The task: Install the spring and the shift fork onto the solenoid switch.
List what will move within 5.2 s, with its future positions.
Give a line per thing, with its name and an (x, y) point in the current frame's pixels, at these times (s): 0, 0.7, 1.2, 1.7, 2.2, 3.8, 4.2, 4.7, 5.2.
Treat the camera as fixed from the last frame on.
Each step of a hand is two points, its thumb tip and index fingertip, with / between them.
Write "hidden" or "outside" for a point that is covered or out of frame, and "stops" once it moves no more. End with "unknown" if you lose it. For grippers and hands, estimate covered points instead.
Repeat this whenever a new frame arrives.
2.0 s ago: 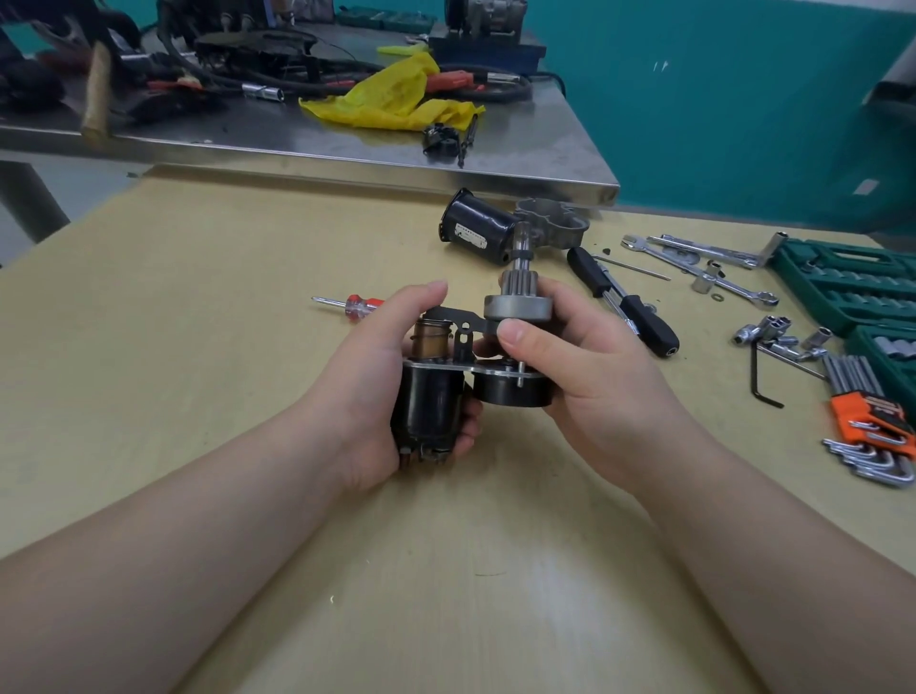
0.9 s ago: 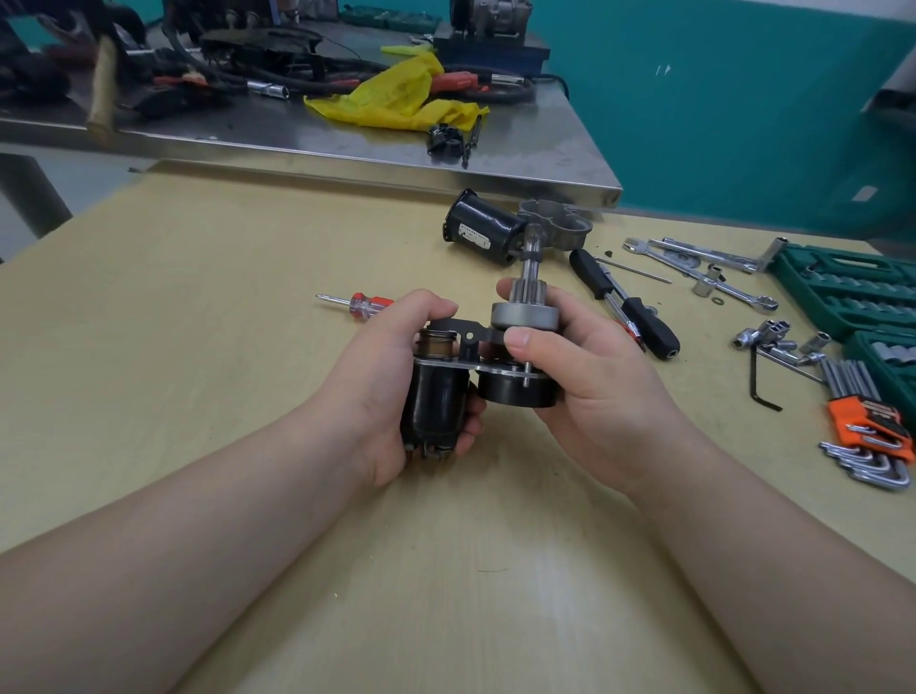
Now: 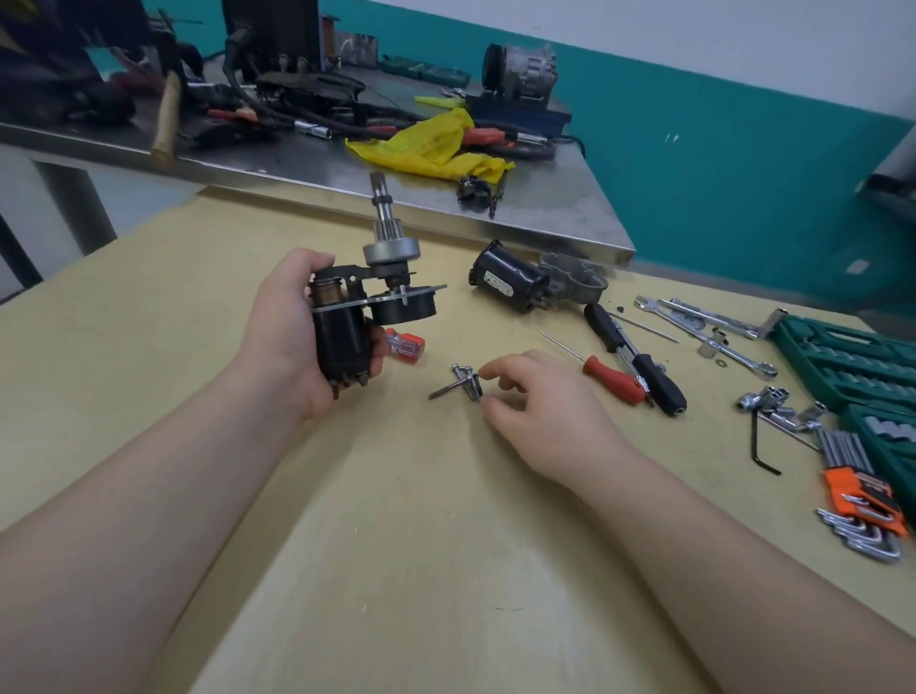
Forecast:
black solenoid switch assembly with pinion shaft: (366, 308) (371, 312) (371, 313) (370, 309) (368, 308) (486, 429) (489, 432) (490, 440) (486, 443)
small metal pivot pin: hidden hidden (459, 361) (459, 361) hidden (542, 371) (536, 375) (509, 397) hidden
long steel bolt: (449, 388) (432, 390) (428, 405) (420, 392) (443, 389) stops
left hand: (342, 257)/(367, 295) (346, 263)/(368, 299) (345, 265)/(368, 300) (343, 262)/(370, 299) (340, 261)/(367, 299) (500, 354)/(504, 382) (495, 366)/(493, 396) (501, 377)/(501, 406) (503, 378)/(505, 412)
right hand: (489, 391)/(474, 371) (486, 434)/(441, 406) (491, 396)/(479, 389) (434, 389)/(437, 394) (481, 352)/(480, 361) (545, 379)/(543, 381) (544, 385)/(538, 385) (515, 401)/(510, 399) (515, 407)/(505, 414)

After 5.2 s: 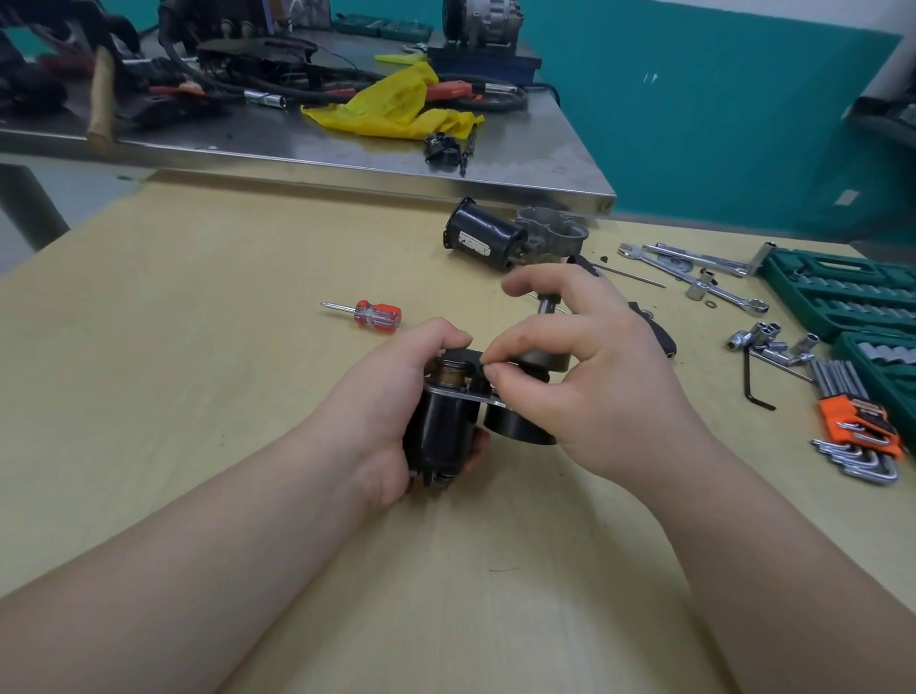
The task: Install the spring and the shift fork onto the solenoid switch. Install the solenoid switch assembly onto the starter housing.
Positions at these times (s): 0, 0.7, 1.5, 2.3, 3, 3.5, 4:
black solenoid switch assembly with pinion shaft: (467, 406) (470, 408) (475, 406) (455, 343) (475, 359) (533, 322) (532, 325)
left hand: (479, 337)/(482, 371) (483, 340)/(487, 374) (493, 327)/(493, 380) (417, 227)/(480, 299) (416, 233)/(448, 305) (561, 180)/(575, 164) (571, 231)/(561, 224)
right hand: (493, 366)/(482, 373) (485, 362)/(492, 363) (491, 367)/(499, 364) (460, 390)/(485, 299) (453, 396)/(461, 364) (535, 331)/(502, 328) (529, 338)/(501, 342)

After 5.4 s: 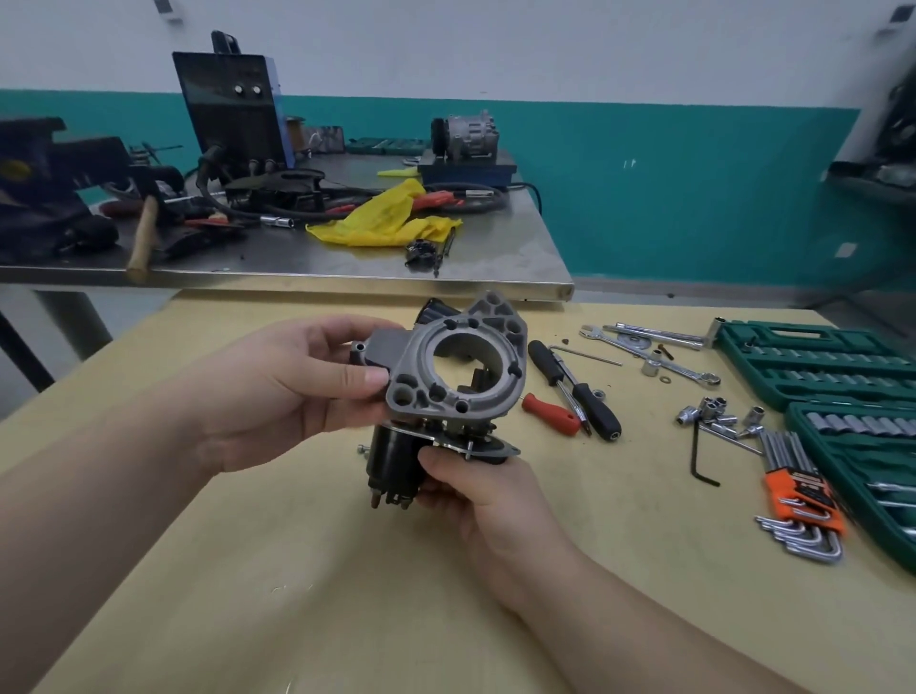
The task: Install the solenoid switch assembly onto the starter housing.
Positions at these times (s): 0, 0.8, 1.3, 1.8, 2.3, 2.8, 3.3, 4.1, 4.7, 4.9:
black solenoid switch assembly with pinion shaft: (422, 448) (429, 442) (419, 453) (413, 461) (404, 466) (403, 471) (402, 470) (407, 468) (407, 469) (401, 473)
gray cast metal starter housing: (449, 363) (460, 313) (464, 365) (448, 410) (440, 417) (438, 418) (439, 416) (444, 417) (444, 424) (438, 428)
left hand: (385, 398)/(406, 349) (389, 292)/(425, 306) (406, 340)/(424, 350) (389, 395)/(412, 403) (389, 402)/(403, 409) (385, 400)/(403, 403) (379, 400)/(403, 404) (379, 403)/(405, 407) (377, 397)/(415, 408) (369, 388)/(417, 405)
right hand: (424, 455)/(421, 435) (422, 460)/(416, 437) (410, 472)/(405, 446) (416, 464)/(408, 433) (413, 468)/(404, 438) (410, 474)/(401, 442) (409, 471)/(402, 442) (418, 469)/(404, 444) (415, 469)/(408, 432) (404, 473)/(403, 433)

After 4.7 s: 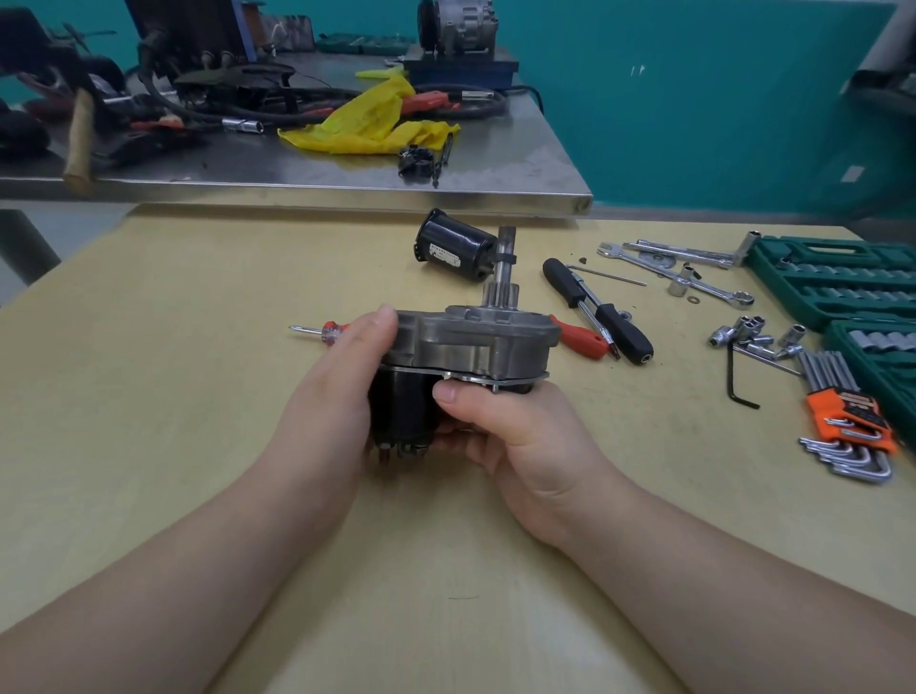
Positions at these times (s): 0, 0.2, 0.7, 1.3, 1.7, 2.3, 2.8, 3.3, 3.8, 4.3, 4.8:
black solenoid switch assembly with pinion shaft: (426, 396) (420, 401) (391, 403) (433, 369) (405, 395) (373, 461) (428, 497) (447, 476) (455, 475) stops
gray cast metal starter housing: (469, 343) (465, 348) (415, 354) (422, 365) (391, 395) (358, 447) (412, 480) (428, 465) (431, 466) stops
short steel screw: hidden hidden hidden hidden hidden (502, 365) (506, 382) (492, 362) (470, 329) (409, 371) (404, 360)
left hand: (389, 313)/(430, 329) (379, 301)/(431, 325) (331, 307)/(357, 353) (327, 298)/(374, 323) (324, 312)/(341, 347) (338, 360)/(351, 369) (404, 387)/(397, 398) (421, 366)/(405, 389) (433, 363)/(416, 376) (437, 373)/(418, 386) (435, 373)/(418, 384)
right hand: (437, 395)/(425, 355) (426, 400)/(420, 356) (481, 329)/(392, 356) (439, 399)/(393, 367) (405, 437)/(359, 404) (512, 356)/(494, 343) (512, 361)/(515, 371) (509, 367)/(520, 383) (467, 344)/(437, 311) (436, 367)/(427, 338) (431, 372)/(423, 350)

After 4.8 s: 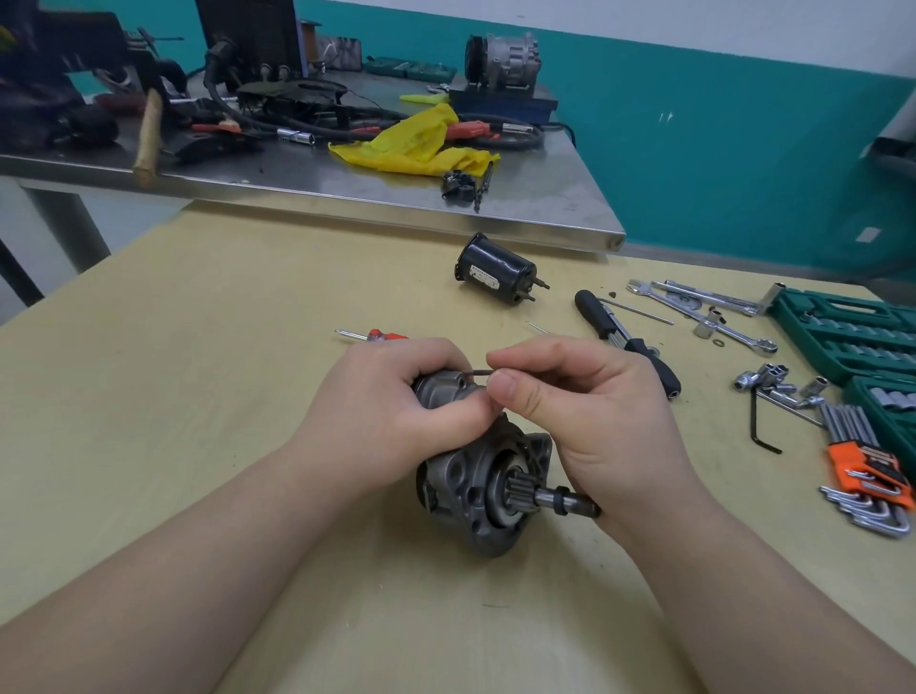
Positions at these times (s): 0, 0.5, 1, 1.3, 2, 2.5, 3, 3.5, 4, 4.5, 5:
black solenoid switch assembly with pinion shaft: (502, 491) (503, 492) (503, 492) (506, 491) (508, 490) (503, 471) (502, 469) (504, 469) (501, 467) (502, 466) (507, 474)
gray cast metal starter housing: (479, 481) (480, 481) (479, 481) (481, 480) (478, 478) (481, 461) (481, 457) (483, 460) (480, 456) (483, 456) (489, 464)
black-handled bit driver: (648, 362) (648, 362) (648, 362) (648, 362) hidden hidden (646, 356) (641, 348) (673, 330) (624, 315) (625, 326)
red-handled thin screwdriver: (614, 358) (614, 358) (614, 358) (614, 358) (614, 358) (614, 358) (613, 361) (600, 344) stops
left hand: (494, 387)/(470, 396) (490, 390)/(471, 394) (490, 390)/(446, 411) (498, 389)/(472, 401) (478, 368)/(470, 403) (461, 358)/(430, 403) (458, 352)/(424, 403) (461, 353)/(433, 405) (459, 352)/(427, 400) (449, 348)/(432, 396) (450, 354)/(432, 404)
right hand: (498, 386)/(492, 365) (486, 383)/(484, 365) (479, 370)/(458, 355) (482, 346)/(477, 367) (509, 380)/(486, 388) (643, 331)/(625, 333) (662, 373)/(639, 357) (621, 361)/(622, 369) (689, 342)/(695, 317) (654, 306)/(654, 283) (682, 294)/(696, 261)

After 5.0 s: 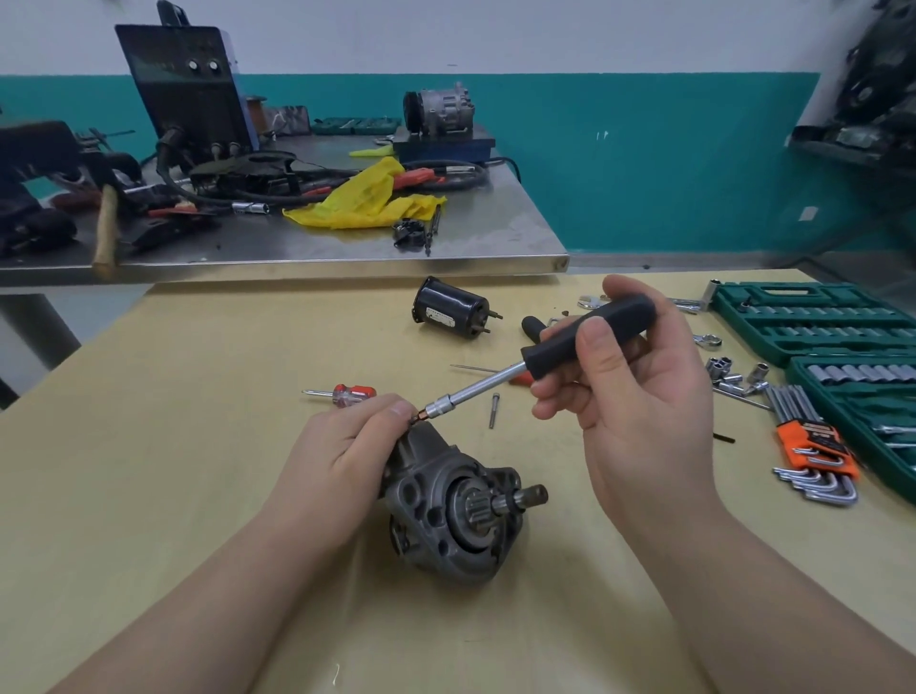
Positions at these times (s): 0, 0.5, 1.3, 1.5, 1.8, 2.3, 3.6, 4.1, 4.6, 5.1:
black-handled bit driver: (548, 356) (544, 358) (543, 353) (545, 356) (545, 357) (542, 355) (529, 353) stops
left hand: (401, 404)/(390, 454) (401, 404)/(391, 453) (403, 406)/(385, 454) (404, 408)/(388, 457) (406, 408)/(383, 455) (407, 405)/(383, 457) (393, 408)/(372, 459) stops
right hand: (588, 323)/(600, 290) (583, 329)/(598, 291) (594, 334)/(603, 281) (596, 337)/(605, 283) (590, 337)/(605, 287) (628, 326)/(624, 259) (612, 329)/(621, 260) (604, 327)/(624, 258) (607, 322)/(626, 258) (598, 326)/(616, 268)

